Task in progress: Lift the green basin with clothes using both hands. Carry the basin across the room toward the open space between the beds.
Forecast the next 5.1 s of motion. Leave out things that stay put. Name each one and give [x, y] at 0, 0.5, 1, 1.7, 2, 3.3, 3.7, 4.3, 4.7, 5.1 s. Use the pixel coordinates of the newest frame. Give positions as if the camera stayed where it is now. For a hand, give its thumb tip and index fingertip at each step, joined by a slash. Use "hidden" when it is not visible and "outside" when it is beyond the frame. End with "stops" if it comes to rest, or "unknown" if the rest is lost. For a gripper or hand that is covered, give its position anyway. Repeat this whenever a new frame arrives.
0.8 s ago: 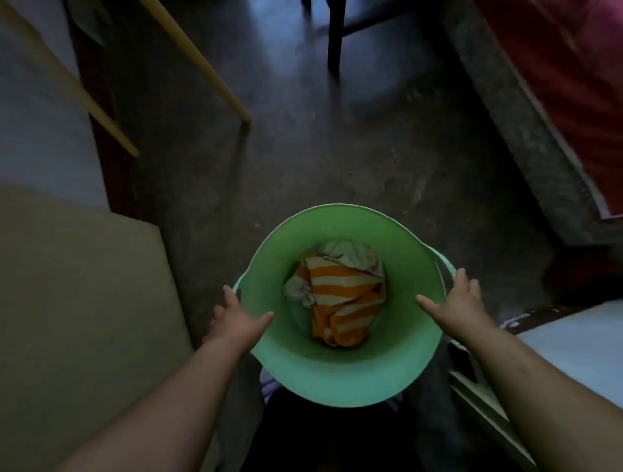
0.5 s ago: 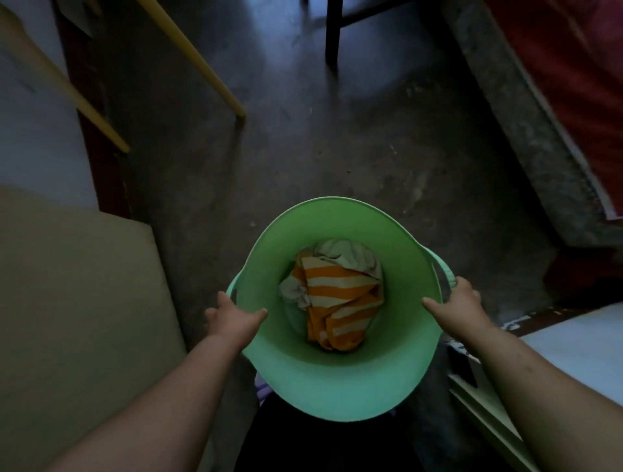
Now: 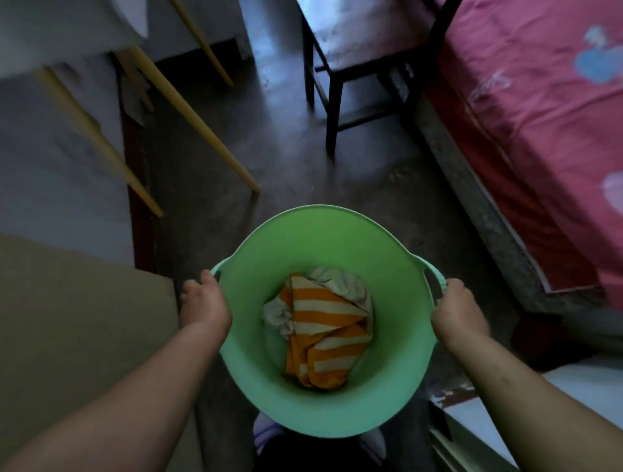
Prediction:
green plastic basin with clothes: [327, 320] [306, 154] outside outside outside outside outside outside outside outside
left hand: [212, 302]/[202, 277] [157, 98]/[153, 59] outside outside outside outside outside outside outside outside
right hand: [446, 303]/[446, 291] [478, 111]/[484, 80] outside outside outside outside outside outside outside outside

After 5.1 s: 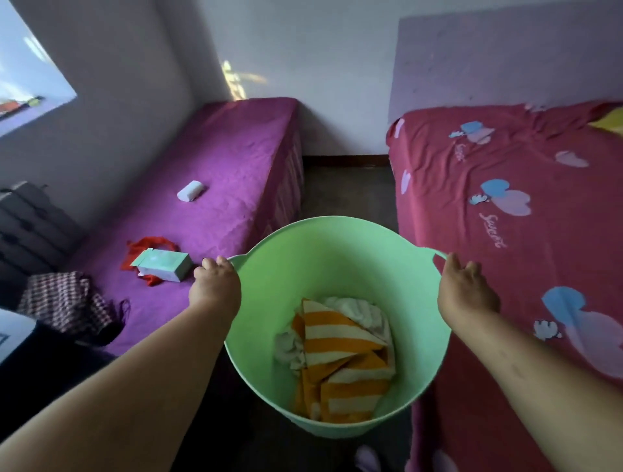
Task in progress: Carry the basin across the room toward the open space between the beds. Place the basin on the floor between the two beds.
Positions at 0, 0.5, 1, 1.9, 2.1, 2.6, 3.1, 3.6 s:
green plastic basin with clothes: [338, 325] [328, 226] [324, 157] [343, 115] [345, 114] [347, 123] [347, 132] [348, 137]
left hand: [221, 278]/[215, 250] [244, 196]/[240, 179] [265, 135]/[263, 122] [304, 107]/[303, 100] [309, 109]/[309, 103] [314, 125]/[314, 118] [317, 136]/[316, 128] [318, 139]/[317, 131]
right hand: [459, 279]/[457, 259] [417, 188]/[418, 181] [390, 134]/[394, 130] [386, 105]/[391, 101] [383, 107]/[388, 103] [378, 121]/[384, 120] [376, 132]/[382, 130] [375, 137]/[382, 136]

